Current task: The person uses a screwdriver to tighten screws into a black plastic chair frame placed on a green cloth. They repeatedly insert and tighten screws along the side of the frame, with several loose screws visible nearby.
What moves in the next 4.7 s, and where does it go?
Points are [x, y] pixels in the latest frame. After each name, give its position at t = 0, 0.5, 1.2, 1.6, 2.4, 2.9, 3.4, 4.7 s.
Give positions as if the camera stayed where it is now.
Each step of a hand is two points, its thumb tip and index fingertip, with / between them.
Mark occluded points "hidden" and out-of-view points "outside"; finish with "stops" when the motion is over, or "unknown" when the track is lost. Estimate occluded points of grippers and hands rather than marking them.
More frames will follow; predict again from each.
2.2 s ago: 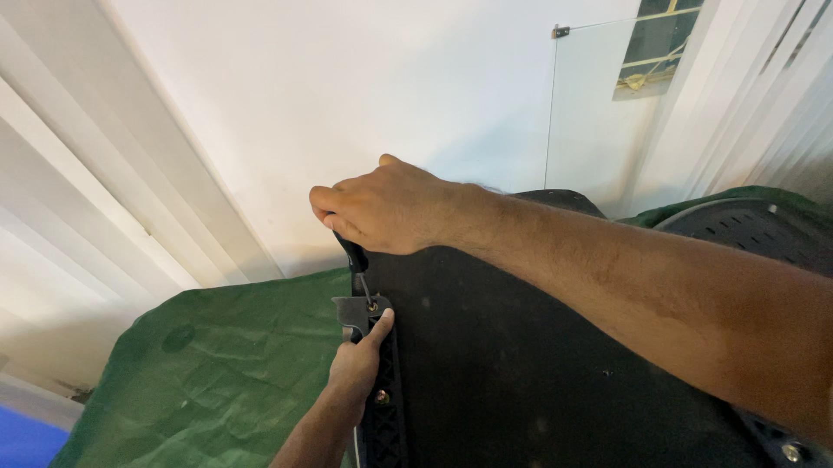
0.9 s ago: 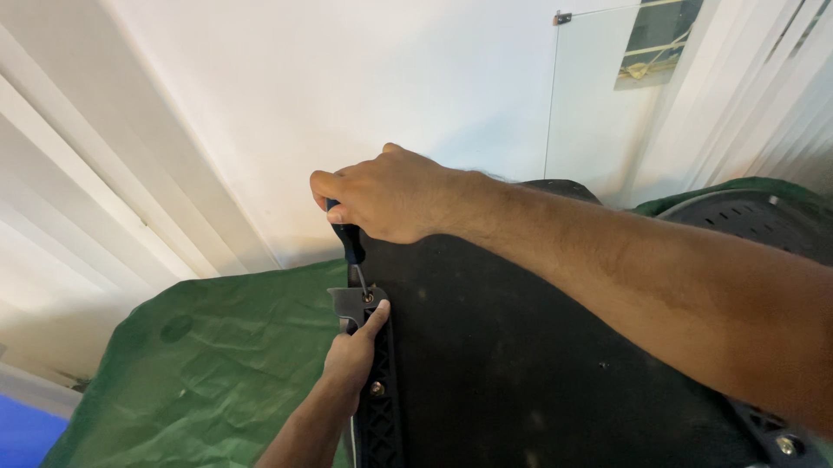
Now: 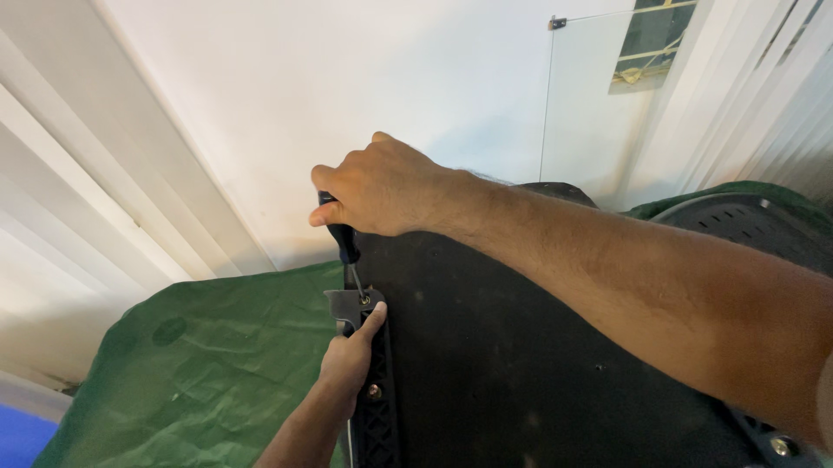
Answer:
right hand: [318, 224]/[348, 205] [325, 218]/[336, 211] [318, 218]/[332, 208] [334, 210]/[334, 202] [308, 225]/[301, 216] [313, 209]/[322, 198] [322, 232]/[317, 223] [310, 235]/[314, 217]

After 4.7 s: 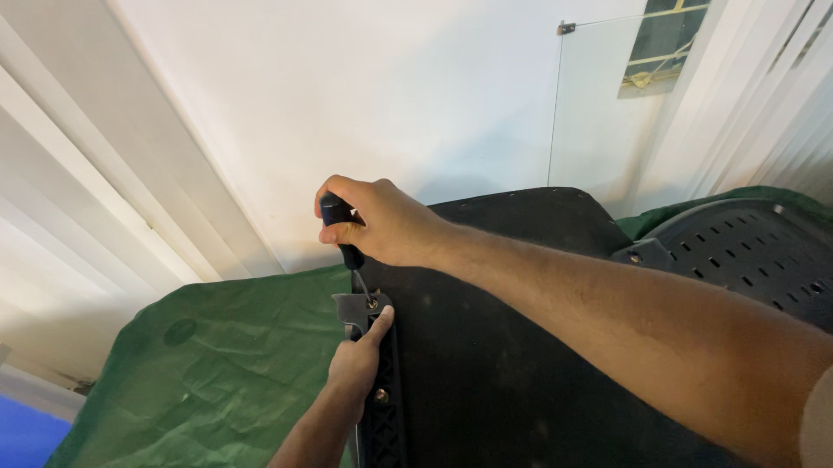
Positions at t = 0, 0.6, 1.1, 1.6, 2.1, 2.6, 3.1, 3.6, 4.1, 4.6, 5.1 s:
dark blue-handled screwdriver: [349, 250] [354, 245] [347, 241] [340, 328] [349, 367] [339, 386] [340, 386] [340, 394] [334, 403] [335, 401] [330, 425]
brass screw with washer: [372, 304] [366, 313] [354, 322] stops
brass screw with washer: [381, 395] [381, 395] [381, 395] [381, 395] [383, 403] [382, 405] [384, 404] [385, 403] [384, 413] [389, 404] [388, 414]
left hand: [388, 313]/[370, 350] [357, 345]/[376, 360] [389, 395]/[373, 416] [412, 409]/[378, 419] [419, 422]/[370, 427] [420, 423]/[368, 430] [419, 421]/[367, 435] [422, 414]/[371, 423] [365, 368]/[391, 404] [376, 352]/[376, 377] [385, 419]/[396, 433]
right hand: [317, 238]/[321, 220] [326, 220]/[341, 203] [310, 225]/[326, 202] [305, 309]/[323, 279] [314, 349]/[340, 315] [294, 379]/[323, 319] [302, 357]/[329, 324] [319, 361]/[317, 322] [298, 380]/[332, 338] [311, 372]/[336, 342] [317, 391]/[334, 367]

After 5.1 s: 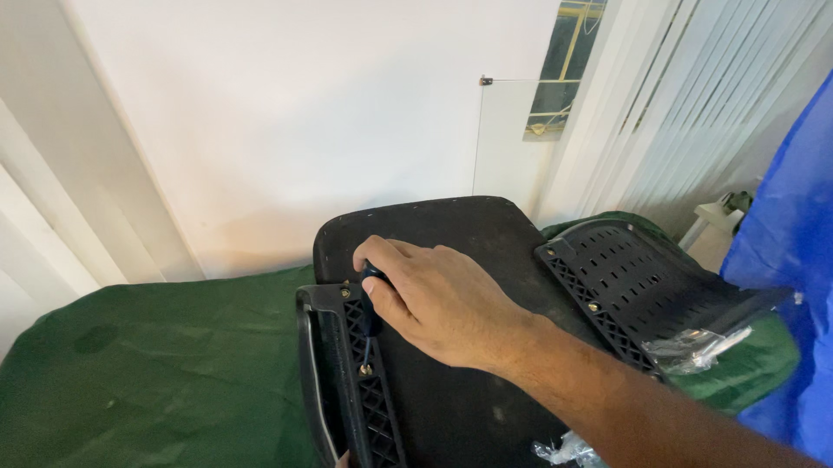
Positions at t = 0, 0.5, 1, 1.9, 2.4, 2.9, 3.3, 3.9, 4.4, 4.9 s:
dark blue-handled screwdriver: [370, 316] [364, 314] [384, 283] [394, 291] [378, 288] [363, 284] [352, 316] [371, 305] [376, 303] [363, 311]
brass screw with washer: [364, 369] [363, 365] [361, 344] [357, 342] [359, 333] [361, 324] [358, 338] [359, 348] [354, 349] [357, 338]
left hand: [359, 378]/[358, 404] [379, 391]/[363, 411] [379, 412]/[367, 429] [375, 400]/[383, 420] [378, 389]/[367, 420] [380, 383]/[357, 416] [381, 392]/[356, 421] [378, 394]/[358, 417] [377, 394]/[371, 409] [374, 380]/[368, 400]
right hand: [364, 287]/[370, 277] [350, 280]/[367, 279] [372, 245]/[377, 235] [386, 247]/[386, 239] unknown

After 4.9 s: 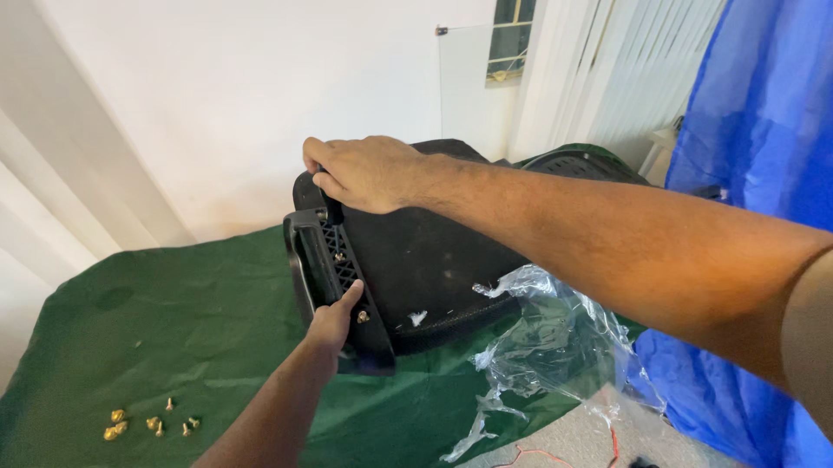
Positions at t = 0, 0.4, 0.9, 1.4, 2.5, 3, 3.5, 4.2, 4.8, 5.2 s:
left hand: [357, 285]/[356, 309] [353, 283]/[358, 313] [357, 287]/[354, 316] [398, 344]/[314, 305] [386, 318]/[315, 304] [383, 321]/[321, 303] [383, 320]/[318, 305] [384, 320]/[321, 306] stops
right hand: [320, 178]/[325, 171] [322, 159]/[330, 156] [308, 158]/[322, 154] [321, 158]/[332, 154] [322, 164]/[330, 160] [318, 168]/[338, 161] [313, 166]/[329, 162] [319, 168]/[326, 165] [313, 160]/[318, 163] [312, 165]/[324, 162]

